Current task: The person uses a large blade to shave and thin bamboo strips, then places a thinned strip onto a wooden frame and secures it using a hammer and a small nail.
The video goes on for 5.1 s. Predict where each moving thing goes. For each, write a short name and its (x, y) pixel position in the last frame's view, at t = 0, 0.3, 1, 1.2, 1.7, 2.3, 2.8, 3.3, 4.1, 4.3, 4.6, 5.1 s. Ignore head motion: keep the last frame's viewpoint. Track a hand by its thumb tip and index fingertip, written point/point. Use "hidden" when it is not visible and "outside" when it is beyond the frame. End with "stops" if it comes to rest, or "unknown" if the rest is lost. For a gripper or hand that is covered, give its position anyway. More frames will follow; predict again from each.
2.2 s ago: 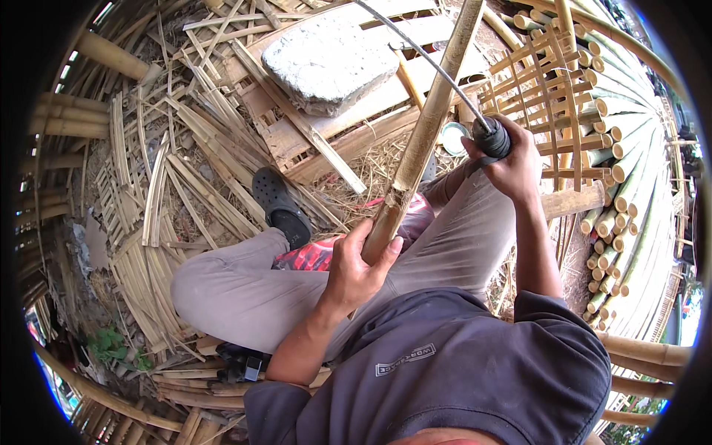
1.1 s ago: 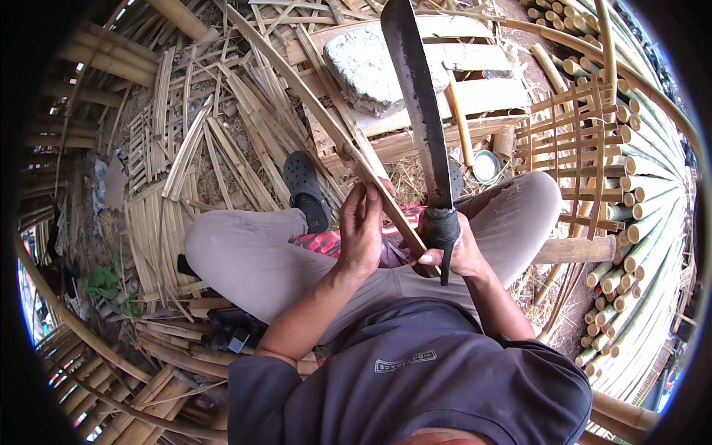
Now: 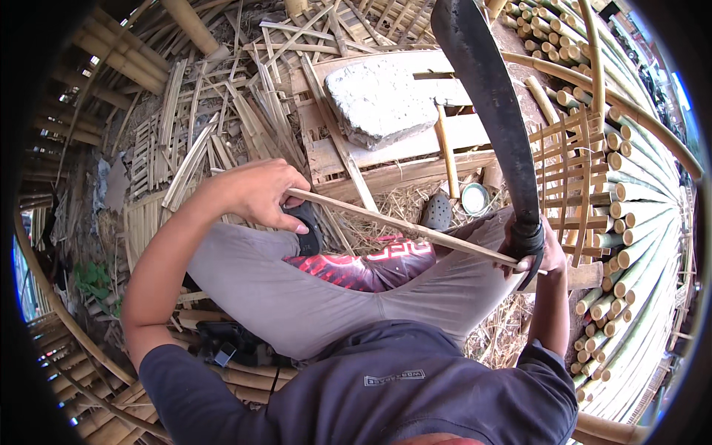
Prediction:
machete with black handle: (506, 128) (589, 86) (348, 141) (332, 162) (349, 141) (403, 131) (473, 70) (515, 92) (493, 94) (499, 98) (511, 101) (602, 110)
split bamboo strip with node: (395, 224) (421, 202) (373, 155) (366, 154) (372, 160) (401, 178) (423, 201) (409, 184) (415, 205) (419, 204) (423, 204) (392, 190)
left hand: (296, 232)/(282, 208) (320, 247)/(295, 243) (356, 195)/(351, 214) (356, 198)/(349, 208) (360, 195)/(353, 208) (375, 222)/(367, 229) (393, 232)/(390, 248) (387, 217)/(387, 232) (393, 231)/(389, 243) (397, 232)/(390, 244) (394, 231)/(386, 240) (373, 217)/(369, 232)
right hand: (517, 268)/(510, 229) (564, 163)/(568, 155) (440, 195)/(439, 169) (425, 200)/(421, 175) (450, 165)/(449, 145) (485, 177)/(483, 158) (530, 108)/(532, 99) (501, 147)/(512, 140) (463, 136)/(476, 131) (469, 136)/(482, 131) (478, 139)/(492, 137) (551, 144)/(562, 146)

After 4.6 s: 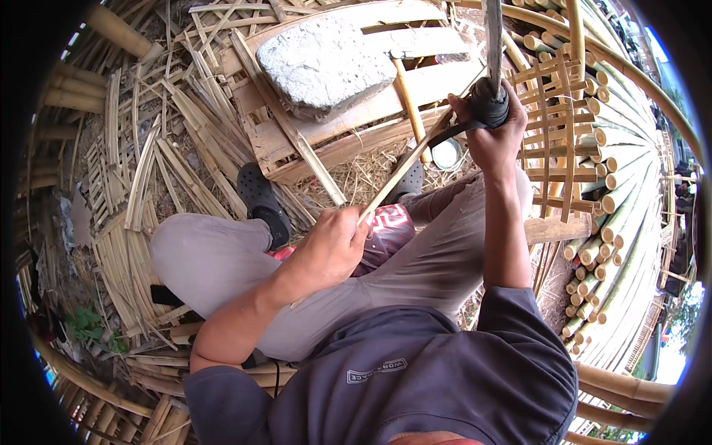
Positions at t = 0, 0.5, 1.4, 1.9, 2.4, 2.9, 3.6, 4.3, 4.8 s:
machete with black handle: (494, 50) (602, 65) (309, 42) (258, 58) stops
split bamboo strip with node: (394, 181) (355, 167) (245, 136) (270, 128) (279, 124) (311, 109) (326, 119) (311, 142) (335, 141)
left hand: (365, 216)/(358, 226) (338, 204)/(336, 220) (246, 184)/(262, 195) (268, 183)/(268, 195) (274, 184)/(276, 193) (284, 195)/(281, 195) (316, 217)/(316, 218) (303, 182)/(318, 198) (310, 196)/(329, 226)
right hand: (453, 97)/(470, 93) (540, 97)/(552, 99) (359, 73)/(372, 36) (304, 44)/(315, 28) (315, 34)/(329, 44) (361, 20)/(373, 50) (348, 64)/(354, 100) (332, 117)/(335, 114) (364, 101)/(367, 115)

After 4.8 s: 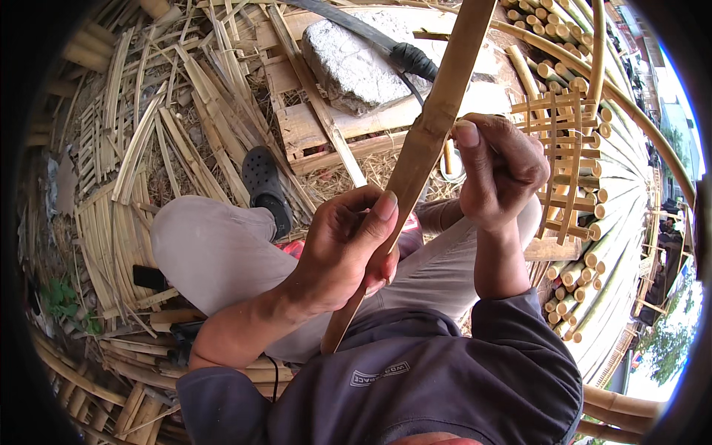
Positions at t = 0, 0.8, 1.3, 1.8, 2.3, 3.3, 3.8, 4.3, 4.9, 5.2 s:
machete with black handle: (378, 40) (378, 40) (380, 37) (379, 35) (468, 12) (329, 141) (428, 87) (588, 106) (394, 119) (404, 131)
split bamboo strip with node: (423, 145) (334, 143) (337, 146) (336, 154) (334, 160) (345, 172) (384, 173) (393, 175) (409, 175) (408, 181)
left hand: (390, 195)/(397, 229) (303, 152)/(370, 193) (306, 158)/(367, 189) (317, 162)/(349, 186) (307, 176)/(347, 206) (341, 197)/(336, 211) (363, 221)/(364, 241) (369, 188)/(389, 225) (396, 193)/(393, 221) (397, 194)/(392, 222)
right hand: (464, 114)/(460, 127) (529, 148)/(542, 138) (436, 92)/(447, 71) (425, 76)/(430, 57) (464, 65)/(475, 70) (435, 155)/(449, 137) (499, 141)/(506, 132) (524, 147)/(532, 144) (466, 179)/(480, 151) (485, 167)/(494, 145)

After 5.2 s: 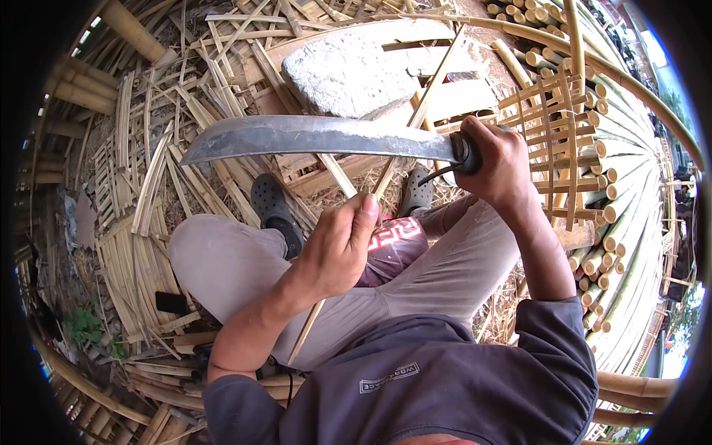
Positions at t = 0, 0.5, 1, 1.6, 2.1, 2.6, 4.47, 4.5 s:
machete with black handle: (350, 137) (516, 60) (406, 111) (383, 123) (516, 72) (576, 102) (373, 134) (372, 135)
split bamboo strip with node: (382, 184) (394, 196) (411, 185) (409, 181) (426, 199) (427, 195) (397, 171) (395, 172)
left hand: (370, 196)/(375, 225) (377, 215)/(382, 236) (408, 200)/(394, 220) (405, 203)/(394, 209) (417, 220)/(402, 221) (407, 212)/(413, 239) (405, 213)/(383, 203) (403, 213)/(381, 204)
right hand: (465, 161)/(467, 136) (536, 106)/(543, 105) (492, 179)/(499, 162) (482, 168)/(487, 148) (536, 121)/(542, 115) (565, 154)/(572, 153) (467, 190)/(475, 165) (467, 188)/(475, 163)

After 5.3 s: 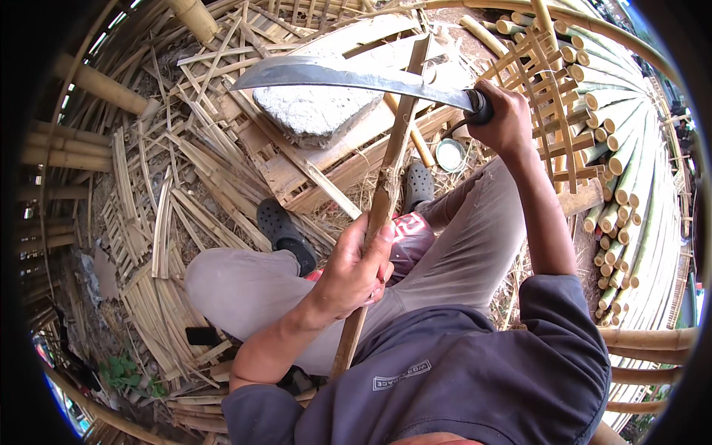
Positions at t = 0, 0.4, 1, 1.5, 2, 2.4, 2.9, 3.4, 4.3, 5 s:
machete with black handle: (380, 81) (598, 103) (405, 130) (382, 144) (597, 101) (522, 96) (369, 157) (550, 69) (379, 150) (561, 84)
split bamboo strip with node: (385, 195) (425, 223) (420, 190) (414, 192) (424, 215) (394, 187) (409, 197) (432, 221) (412, 197) (400, 220)
left hand: (389, 224)/(396, 231) (422, 258)/(425, 251) (422, 231)/(416, 225) (416, 232)/(401, 232) (420, 257)/(415, 242) (395, 213)/(394, 215) (407, 225)/(401, 229) (423, 253)/(415, 240) (408, 228)/(406, 225) (396, 258)/(390, 240)
right hand: (474, 107)/(477, 95) (597, 141)/(603, 139) (495, 186)/(500, 164) (484, 179)/(485, 156) (593, 138)/(598, 140) (526, 148)/(535, 146) (469, 195)/(472, 167) (551, 110)/(562, 104) (478, 186)/(482, 166) (558, 121)/(566, 123)

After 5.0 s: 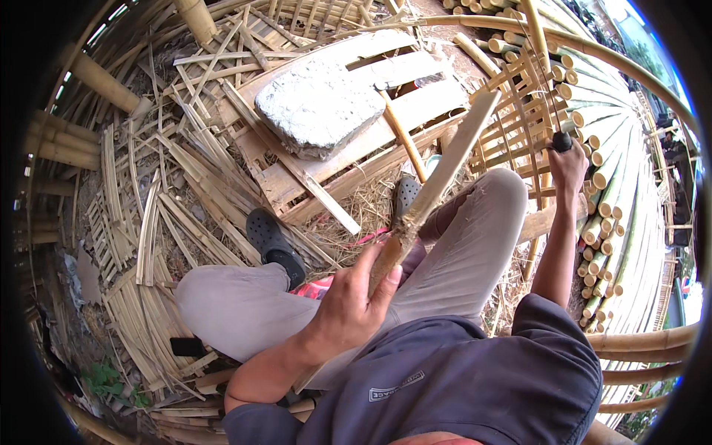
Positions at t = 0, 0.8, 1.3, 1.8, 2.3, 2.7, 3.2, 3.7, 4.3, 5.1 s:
machete with black handle: (553, 106) (259, 162) (170, 237) (172, 247) (172, 247) (172, 247) (172, 247) (172, 247) (172, 247) hidden
split bamboo strip with node: (402, 234) (265, 206) (181, 237) (193, 241) (247, 204) (256, 114) (257, 88) (245, 105) (243, 112) (175, 150)
narrow pale bamboo strip: (287, 159) (287, 159) (287, 159) (287, 159) (287, 159) (287, 159) (287, 159) (287, 159) (295, 177) (321, 140)
left hand: (398, 270)/(390, 253) (284, 258)/(279, 226) (189, 268)/(199, 241) (203, 251)/(205, 230) (272, 207)/(248, 187) (260, 139)/(244, 116) (257, 117)/(240, 93) (248, 111)/(252, 86) (238, 123)/(240, 98) (175, 163)/(165, 144)
right hand: (548, 139)/(555, 141) (338, 221)/(326, 191) (197, 263)/(198, 233) (305, 242)/(299, 227) (337, 212)/(335, 201) (338, 226)/(336, 221) (345, 204)/(342, 202) (344, 208)/(342, 203) (326, 214)/(322, 208) (386, 227)/(377, 216)

